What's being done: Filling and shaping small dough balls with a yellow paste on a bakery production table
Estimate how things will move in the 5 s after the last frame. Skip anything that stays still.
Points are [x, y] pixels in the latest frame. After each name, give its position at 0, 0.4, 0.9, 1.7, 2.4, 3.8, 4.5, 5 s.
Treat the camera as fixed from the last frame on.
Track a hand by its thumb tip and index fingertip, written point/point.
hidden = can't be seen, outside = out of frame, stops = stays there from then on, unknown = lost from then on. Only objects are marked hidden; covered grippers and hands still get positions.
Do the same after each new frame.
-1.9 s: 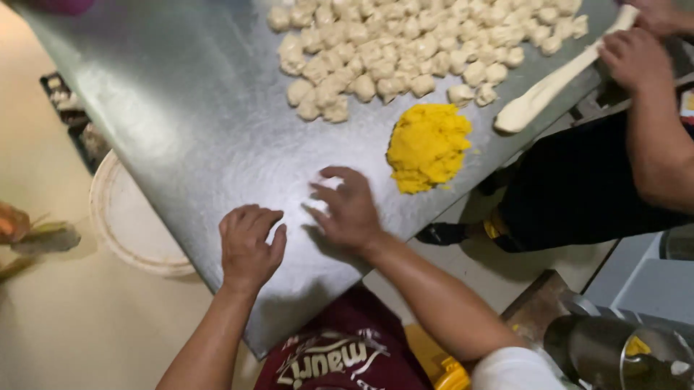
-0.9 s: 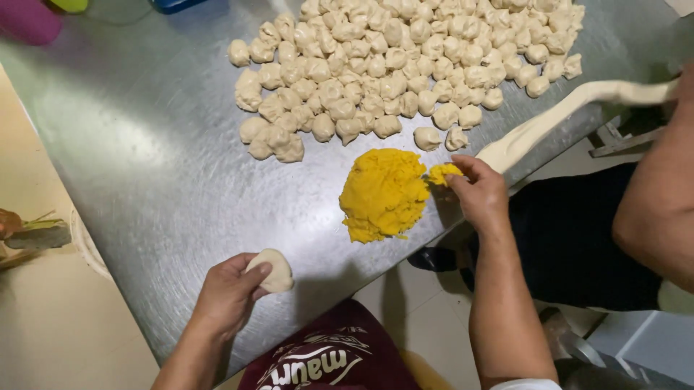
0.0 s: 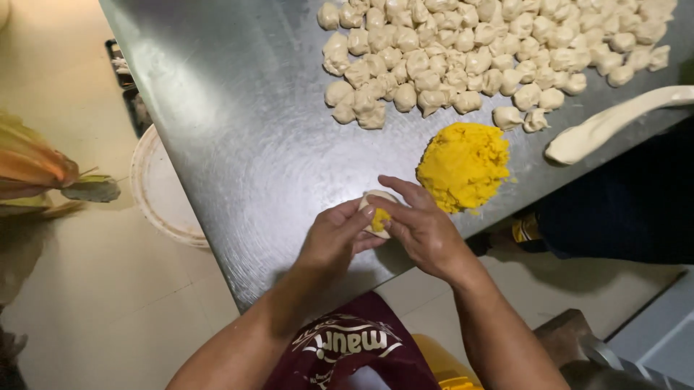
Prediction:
small dough piece: [378, 213] [369, 216] [357, 254] [365, 214] [354, 209] [362, 210] [357, 214] [353, 223]
pinch of yellow paste: [380, 220] [372, 210] [359, 255] [363, 213] hidden [364, 212] hidden hidden
left hand: [371, 205]/[376, 200] [371, 213]/[364, 197] [361, 264]/[365, 237] [370, 226]/[358, 202] [373, 257]/[370, 219] [348, 259]/[354, 233] [355, 245]/[353, 227] [347, 261]/[353, 226]
right hand: [390, 221]/[376, 199] [390, 210]/[387, 209] [383, 264]/[355, 221] [371, 227]/[370, 204] [373, 213]/[357, 177] [361, 255]/[360, 238] [369, 233]/[364, 226] [362, 241]/[361, 226]

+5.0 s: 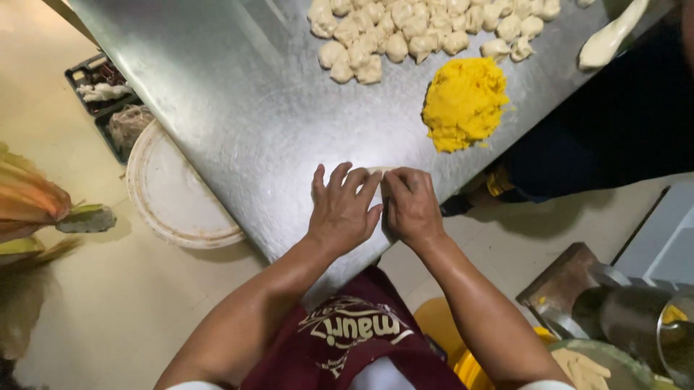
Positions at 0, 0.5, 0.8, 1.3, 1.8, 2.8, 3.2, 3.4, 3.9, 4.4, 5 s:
small dough piece: [376, 172] [377, 189] [377, 197] [377, 213] outside hidden hidden hidden hidden hidden hidden
small dough piece: [396, 48] [396, 48] [396, 48] hidden hidden [429, 132] [393, 167] [379, 180] [361, 188] [405, 182] [411, 159]
pinch of yellow paste: hidden hidden hidden hidden hidden hidden hidden hidden [498, 108] [481, 141] [419, 149]
left hand: [379, 209]/[377, 175] [313, 174]/[308, 166] [313, 171]/[302, 163] [300, 188]/[296, 175] [283, 182]/[284, 159] [300, 181]/[299, 177] [315, 189]/[317, 183] [379, 189]/[367, 179] [364, 186]/[357, 172] [396, 177]/[391, 167] [420, 154]/[408, 140]
right hand: [388, 189]/[384, 175] [348, 203]/[358, 163] [331, 161]/[334, 116] [378, 227]/[371, 209] outside [425, 133]/[423, 127] [344, 162]/[342, 146] [389, 114]/[375, 102] [487, 109]/[500, 94] [484, 137]/[481, 125] [434, 150]/[429, 140]

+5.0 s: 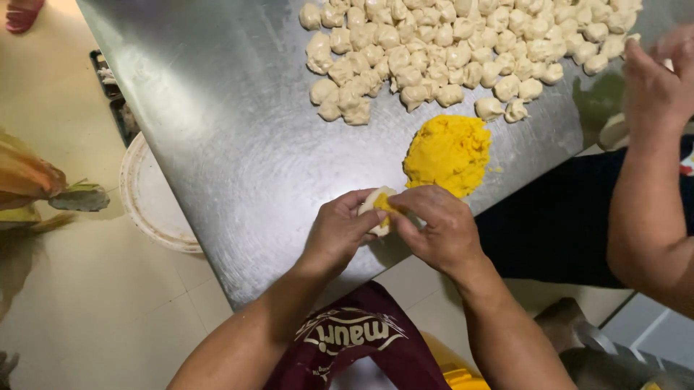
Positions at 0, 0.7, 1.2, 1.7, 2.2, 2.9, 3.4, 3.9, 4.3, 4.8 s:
small dough piece: [377, 210] [410, 192] [351, 219] [351, 227] [346, 223] [346, 221] [349, 232] [349, 231] [353, 246] hidden
pinch of yellow paste: [383, 205] [410, 193] [350, 214] hidden hidden hidden hidden hidden hidden hidden
left hand: [383, 211]/[378, 191] [405, 199]/[401, 175] [352, 249]/[347, 200] [347, 225]/[344, 222] [368, 267]/[360, 237] [344, 284]/[346, 252] [338, 286]/[341, 263] [347, 222]/[340, 196] [345, 260]/[347, 232] [313, 254]/[309, 243]
right hand: [394, 210]/[390, 200] [428, 180]/[419, 176] [364, 224]/[359, 200] [358, 231]/[347, 212] [356, 213]/[338, 193] [346, 271]/[348, 247] [348, 276]/[348, 257] [363, 221]/[361, 204] [370, 242]/[360, 231] [330, 236]/[336, 227]

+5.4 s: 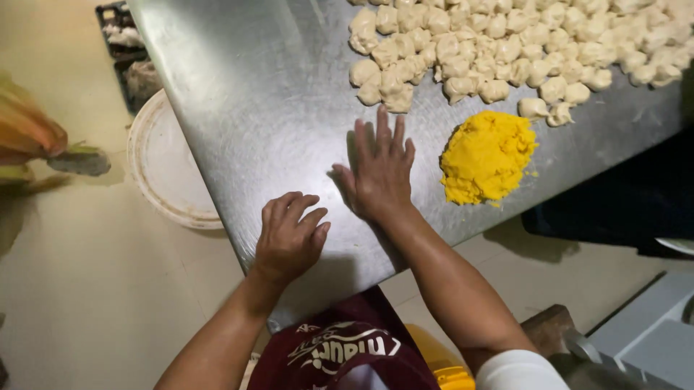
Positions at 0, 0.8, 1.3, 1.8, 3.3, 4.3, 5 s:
small dough piece: [363, 31] hidden hidden [367, 89] [377, 235] [420, 217] [267, 233]
pinch of yellow paste: hidden hidden hidden hidden hidden [443, 219] [279, 240]
left hand: [328, 226]/[324, 214] [306, 217]/[308, 202] [367, 275]/[376, 264] [320, 220]/[321, 214] [384, 245]/[380, 231] [438, 207]/[436, 205] [287, 248]/[284, 222]
right hand: [334, 184]/[353, 142] outside outside [375, 72]/[370, 50] [488, 213]/[500, 203] [457, 221]/[449, 201] [512, 167]/[518, 171]

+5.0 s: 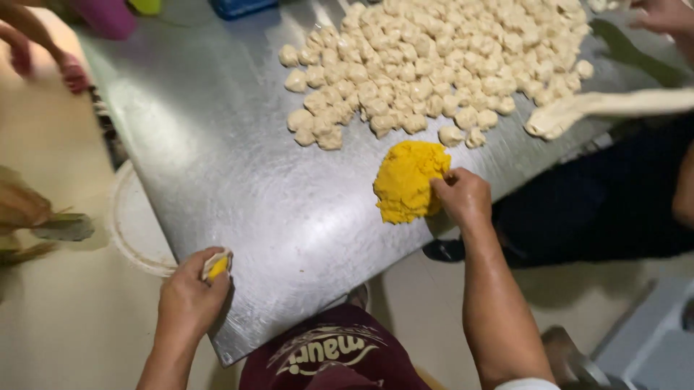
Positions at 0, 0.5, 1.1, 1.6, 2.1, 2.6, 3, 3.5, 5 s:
small dough piece: [217, 265] [342, 236] [308, 230] [311, 230] [317, 222] [321, 224] [324, 220] [321, 233] [327, 241]
pinch of yellow paste: [218, 266] [341, 233] [306, 230] hidden hidden hidden hidden hidden hidden
left hand: [225, 273]/[224, 250] [322, 226]/[333, 224] [318, 239]/[303, 212] [316, 231]/[314, 217] [329, 252]/[324, 216] [356, 269]/[340, 232] [329, 270]/[327, 244] [323, 285]/[320, 258] [323, 267]/[324, 252]
right hand: [435, 182]/[444, 185] [382, 217]/[376, 209] [333, 244]/[323, 227] [325, 231]/[320, 222] [321, 217]/[312, 190] [276, 194]/[271, 174] [332, 265]/[329, 242] [333, 270]/[331, 257] [327, 263]/[329, 249]

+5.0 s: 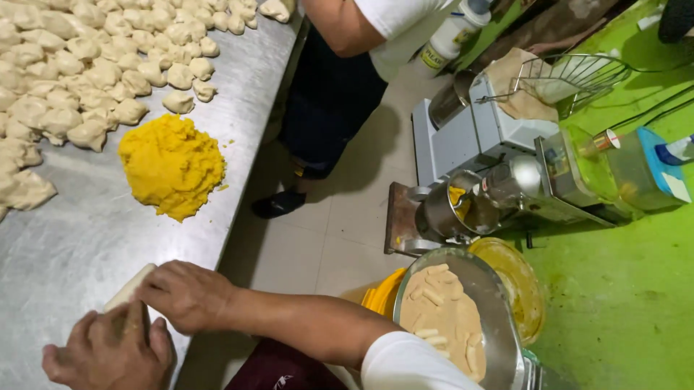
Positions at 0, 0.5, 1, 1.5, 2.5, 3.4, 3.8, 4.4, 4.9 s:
small dough piece: [130, 289] [127, 312] [124, 339] [360, 332] hidden hidden hidden hidden hidden
small dough piece: hidden hidden hidden hidden hidden hidden [149, 310] [119, 281] [86, 289]
pinch of yellow paste: hidden hidden hidden hidden hidden hidden hidden [202, 112] [82, 293]
left hand: [151, 314]/[139, 301] [96, 363]/[88, 353] [46, 383]/[23, 373] unknown
right hand: [153, 307]/[142, 293] [147, 372]/[128, 320] [120, 345]/[88, 324] [358, 344]/[365, 337] outside [13, 345]/outside [177, 157]/[160, 142] [206, 119]/[196, 100] [87, 256]/[65, 250]

